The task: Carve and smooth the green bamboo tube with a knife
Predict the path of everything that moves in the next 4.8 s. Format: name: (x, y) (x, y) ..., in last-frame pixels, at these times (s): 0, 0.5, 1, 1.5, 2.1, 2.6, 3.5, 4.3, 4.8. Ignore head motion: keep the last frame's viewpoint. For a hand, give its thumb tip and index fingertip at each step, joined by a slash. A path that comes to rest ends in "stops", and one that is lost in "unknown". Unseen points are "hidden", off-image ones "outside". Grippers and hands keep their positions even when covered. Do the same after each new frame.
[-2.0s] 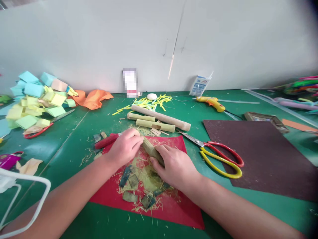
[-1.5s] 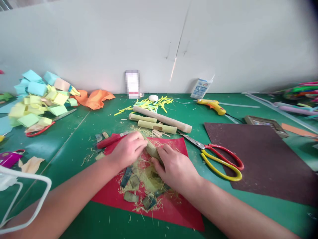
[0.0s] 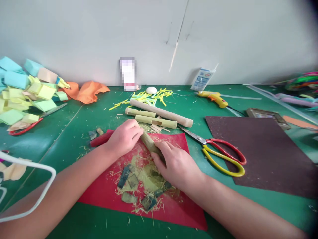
green bamboo tube: (152, 145) (154, 150) (154, 152) (152, 146) (154, 150) (151, 147) (153, 151) (151, 147) (150, 145)

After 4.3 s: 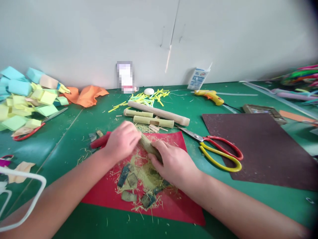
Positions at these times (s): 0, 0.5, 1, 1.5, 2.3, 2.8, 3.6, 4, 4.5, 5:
green bamboo tube: (149, 146) (148, 144) (152, 149) (148, 145) (150, 146) (151, 150) (150, 147) (153, 151) (150, 147) (151, 146)

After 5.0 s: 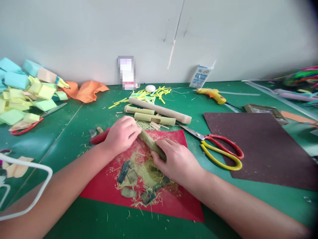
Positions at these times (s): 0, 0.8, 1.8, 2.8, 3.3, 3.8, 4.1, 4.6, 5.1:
left hand: (142, 135)/(143, 138) (135, 124)/(135, 123) (138, 134)/(144, 126) (136, 132)/(141, 130) (143, 138)/(146, 139) (143, 137)/(145, 139) (144, 139)/(147, 139) (137, 133)/(141, 131) (138, 132)/(142, 130)

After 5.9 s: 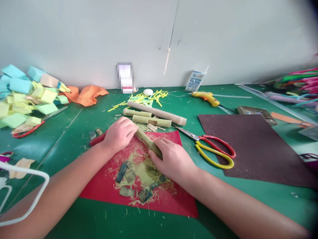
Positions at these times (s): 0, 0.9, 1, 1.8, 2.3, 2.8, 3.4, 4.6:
left hand: (140, 135)/(143, 136) (140, 135)/(143, 136) (141, 138)/(144, 138) (141, 136)/(143, 137) (143, 138)/(145, 139) (141, 138)/(143, 139) (143, 141)/(146, 142) (141, 135)/(144, 136)

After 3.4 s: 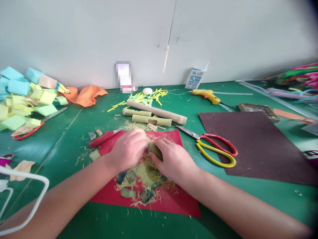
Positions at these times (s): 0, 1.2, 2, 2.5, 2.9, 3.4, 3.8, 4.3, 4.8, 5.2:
left hand: (144, 140)/(146, 141) (141, 135)/(144, 135) (141, 134)/(143, 135) (142, 135)/(144, 137) (141, 135)/(143, 137) (140, 134)/(142, 135) (139, 134)/(141, 135) (140, 135)/(142, 135) (142, 136)/(144, 138) (141, 135)/(144, 137)

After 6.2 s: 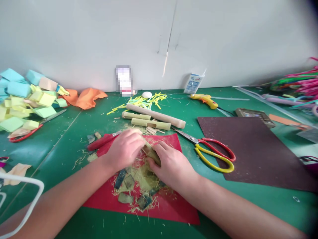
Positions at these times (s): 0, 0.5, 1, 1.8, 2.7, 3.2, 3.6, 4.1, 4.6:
left hand: (140, 141)/(143, 142) (140, 142)/(143, 143) (135, 130)/(136, 133) (135, 131)/(134, 129) (133, 130)/(136, 128) (134, 136)/(141, 132) (137, 137)/(142, 138) (139, 139)/(142, 141) (143, 143)/(146, 146)

